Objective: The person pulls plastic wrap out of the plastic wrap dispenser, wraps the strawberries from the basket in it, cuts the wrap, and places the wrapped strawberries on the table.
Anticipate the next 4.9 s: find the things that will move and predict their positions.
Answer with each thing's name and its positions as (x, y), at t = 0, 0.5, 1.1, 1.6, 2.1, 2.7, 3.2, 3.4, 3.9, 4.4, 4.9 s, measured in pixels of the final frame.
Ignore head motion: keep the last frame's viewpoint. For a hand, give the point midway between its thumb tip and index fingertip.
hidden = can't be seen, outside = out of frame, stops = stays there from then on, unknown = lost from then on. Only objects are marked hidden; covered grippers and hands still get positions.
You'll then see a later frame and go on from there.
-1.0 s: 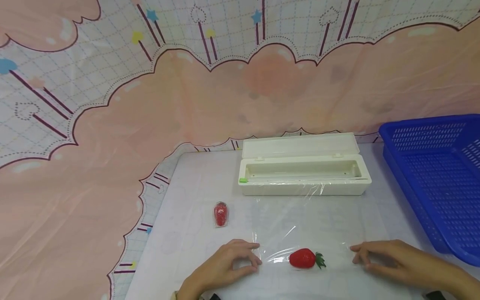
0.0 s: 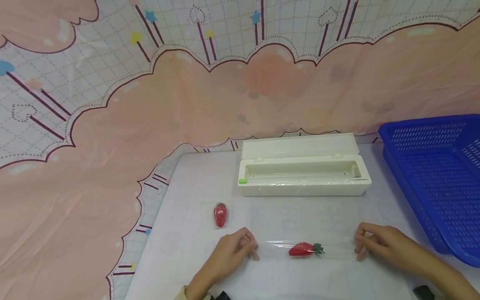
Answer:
red strawberry with green leaves: (303, 249) (302, 244) (301, 241) (300, 238) (300, 238) (299, 236) (300, 235) (300, 235) (299, 235) (299, 228) (298, 222)
clear plastic wrap sheet: (306, 238) (305, 235) (305, 234) (305, 231) (305, 231) (304, 230) (304, 229) (304, 229) (304, 228) (304, 223) (303, 218)
left hand: (250, 244) (251, 235) (251, 234) (251, 233) (250, 229) (252, 231) (258, 238) (257, 245) (254, 236) (253, 232) (253, 225)
right hand: (352, 242) (347, 238) (346, 238) (344, 237) (345, 237) (342, 237) (337, 247) (341, 251) (345, 241) (344, 227) (343, 219)

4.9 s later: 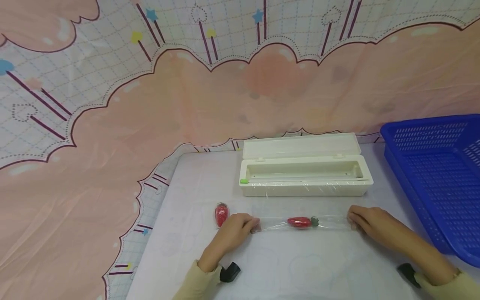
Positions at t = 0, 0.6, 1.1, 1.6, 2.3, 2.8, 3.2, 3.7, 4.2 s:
red strawberry with green leaves: (301, 223) (299, 214) (299, 211) (298, 210) (300, 214) (300, 214) (300, 214) (300, 214) (314, 205)
clear plastic wrap sheet: (305, 218) (303, 213) (303, 211) (303, 210) (302, 211) (280, 212) (331, 210) (323, 209) (322, 205)
left hand: (254, 226) (251, 221) (252, 217) stops
right hand: (345, 220) (341, 216) (340, 215) (339, 213) (331, 205) (291, 212) (272, 214) (264, 214) (266, 215)

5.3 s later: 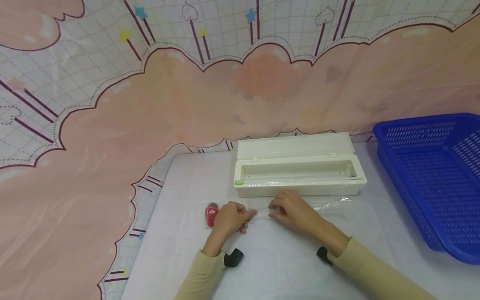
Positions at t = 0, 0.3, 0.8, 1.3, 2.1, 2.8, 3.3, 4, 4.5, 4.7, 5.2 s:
green slide cutter: (239, 182) (239, 182) (239, 182) (239, 182) (239, 182) (239, 184) (242, 183) (253, 182) (256, 183) (258, 183) (262, 182)
left hand: (247, 217) (248, 217) (247, 217) (247, 217) (242, 210) (236, 184) (238, 183) (248, 182) (251, 182) (253, 183) (259, 183)
right hand: (264, 212) (265, 216) (262, 218) (254, 220) (252, 221) stops

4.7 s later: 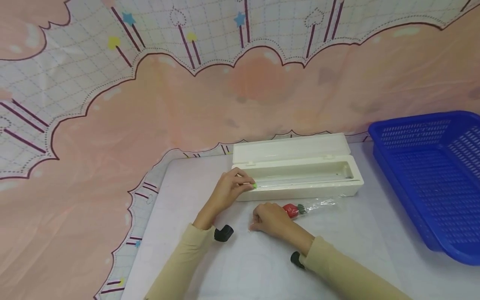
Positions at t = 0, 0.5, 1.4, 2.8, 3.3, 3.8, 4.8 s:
green slide cutter: (253, 186) (258, 186) (296, 183) (361, 180) stops
left hand: (248, 186) (254, 186) (292, 183) (355, 180) (332, 174) (307, 177) (250, 203)

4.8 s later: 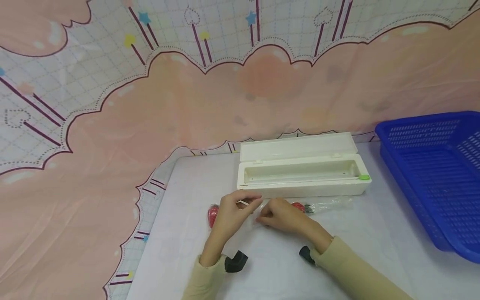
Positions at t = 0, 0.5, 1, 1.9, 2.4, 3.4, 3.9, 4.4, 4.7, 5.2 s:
red strawberry with green leaves: (299, 208) (293, 211) (295, 211) (298, 219) (298, 221) stops
clear plastic wrap sheet: (315, 206) (278, 208) (295, 209) (298, 217) (289, 213) (296, 213) (296, 215) (297, 220) (294, 221) (292, 223)
left hand: (257, 199) (268, 209) (281, 214) (287, 220) (277, 213) (288, 226) (288, 222) (286, 223) (284, 223) (278, 220)
right hand: (256, 224) (276, 215) (294, 212) (296, 220) stops

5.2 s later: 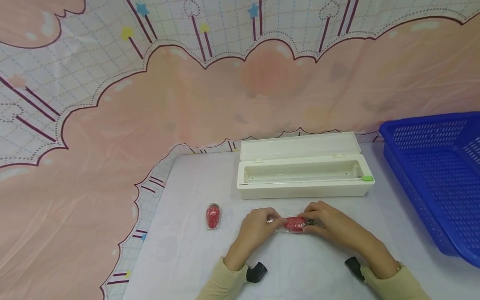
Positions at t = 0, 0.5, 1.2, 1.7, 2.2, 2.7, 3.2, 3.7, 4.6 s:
red strawberry with green leaves: (296, 224) (296, 225) (296, 229) (296, 227) (292, 219) (291, 213) (294, 218) (298, 223) (295, 210)
clear plastic wrap sheet: (293, 224) (293, 225) (293, 231) (296, 227) (285, 233) (290, 225) (293, 233) (296, 237) (294, 230)
left hand: (278, 220) (288, 221) (289, 229) (293, 226) (287, 215) (286, 210) (289, 215) (292, 220) (287, 207)
right hand: (296, 224) (296, 224) (294, 228) (294, 226) (293, 210) (296, 208) (295, 201) (296, 202) (297, 207)

